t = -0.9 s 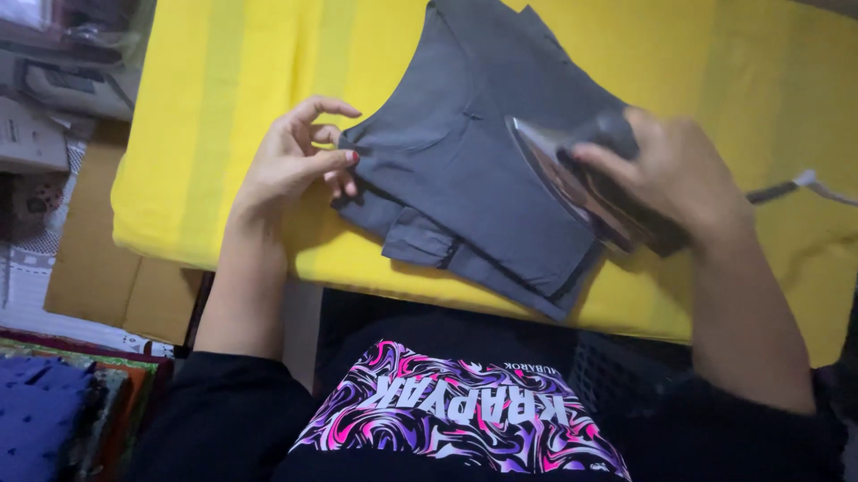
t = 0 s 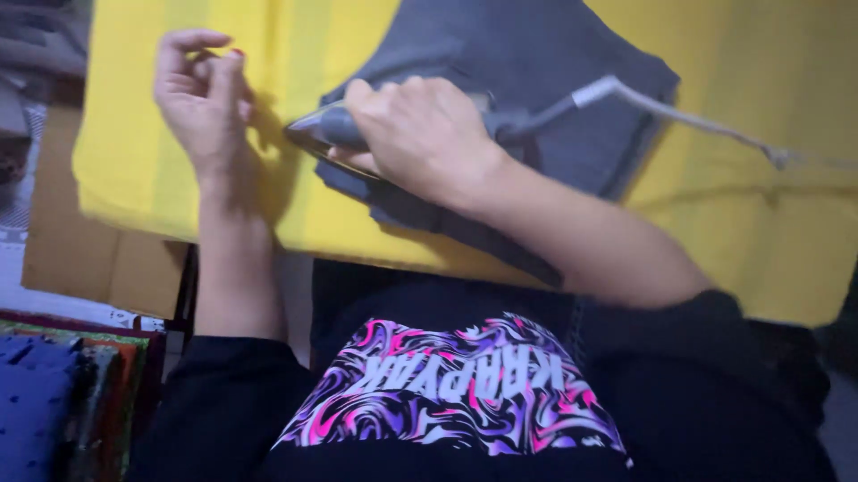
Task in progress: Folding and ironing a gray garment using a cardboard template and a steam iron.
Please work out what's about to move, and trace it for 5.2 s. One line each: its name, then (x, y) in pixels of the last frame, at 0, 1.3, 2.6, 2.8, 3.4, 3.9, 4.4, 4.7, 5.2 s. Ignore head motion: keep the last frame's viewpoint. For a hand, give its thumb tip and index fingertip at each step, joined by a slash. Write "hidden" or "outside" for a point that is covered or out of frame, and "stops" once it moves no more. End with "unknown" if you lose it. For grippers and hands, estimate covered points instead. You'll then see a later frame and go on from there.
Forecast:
gray folded garment: (503, 120) (503, 120) (503, 120) (418, 147) (289, 303) (49, 412) outside outside outside
gray steam iron: (391, 134) (655, 102) (766, 69) (766, 69) hidden hidden hidden hidden hidden
left hand: (247, 59)/(226, 44) (573, 210)/(578, 137) (467, 265)/(460, 249) (473, 270)/(462, 237) (321, 276)/(339, 248) (93, 386)/(125, 345) outside outside outside
right hand: (343, 154)/(392, 116) (624, 57)/(692, 51) (611, 161)/(614, 84) (531, 229)/(473, 201) (373, 402)/(296, 373) (166, 333)/(149, 308) outside (13, 337)/(17, 323) (49, 273)/(50, 258)

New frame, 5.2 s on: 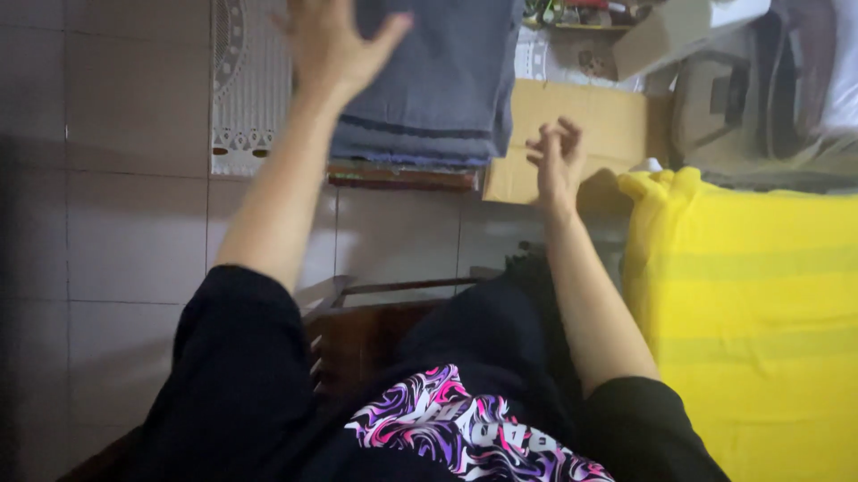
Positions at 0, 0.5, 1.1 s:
left hand: (393, 37)/outside (502, 67)/outside (430, 93)/(377, 18)
right hand: (541, 135)/(550, 124) (511, 271)/(522, 255) (544, 352)/(555, 319)

